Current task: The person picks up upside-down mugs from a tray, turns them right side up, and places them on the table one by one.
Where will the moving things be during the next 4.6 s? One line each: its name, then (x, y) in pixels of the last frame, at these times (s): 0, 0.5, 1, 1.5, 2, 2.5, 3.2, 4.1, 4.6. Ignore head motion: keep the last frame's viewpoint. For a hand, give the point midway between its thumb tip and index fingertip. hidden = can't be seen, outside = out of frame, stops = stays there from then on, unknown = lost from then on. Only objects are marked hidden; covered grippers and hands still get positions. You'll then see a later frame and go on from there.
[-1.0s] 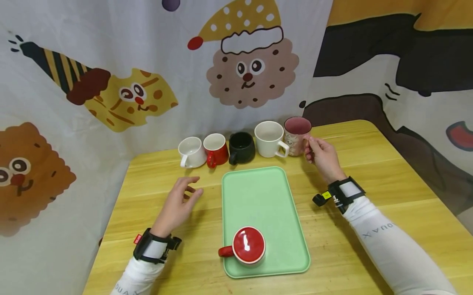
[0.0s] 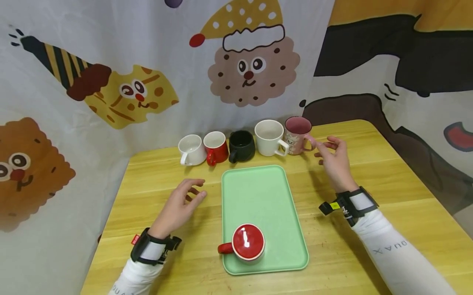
tall red mug with white inside: (248, 244) (248, 244) (248, 244) (248, 244) (248, 242) (245, 221) (244, 186) (253, 171) (250, 174)
left hand: (207, 188) (206, 193) (225, 227) (232, 253) (231, 251) (225, 234) (227, 209) (241, 198) (249, 197)
right hand: (326, 140) (308, 160) (289, 192) (286, 205) (286, 207) (284, 208) (275, 204) (258, 197) (265, 199)

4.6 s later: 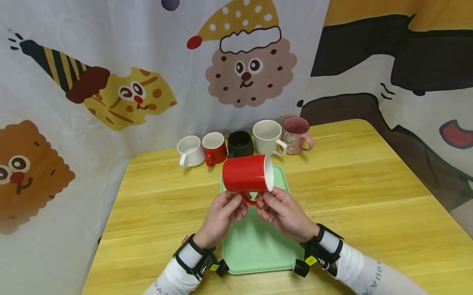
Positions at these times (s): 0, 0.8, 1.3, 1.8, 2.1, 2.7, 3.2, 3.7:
tall red mug with white inside: (248, 174) (275, 159) (304, 131) (333, 108) (337, 113) (326, 130) (321, 135) (321, 136)
left hand: (247, 197) (219, 184) (204, 177) (198, 176) (197, 177) (198, 181) stops
right hand: (263, 199) (290, 181) (318, 156) (343, 130) (344, 130) (336, 138) (333, 141) (333, 143)

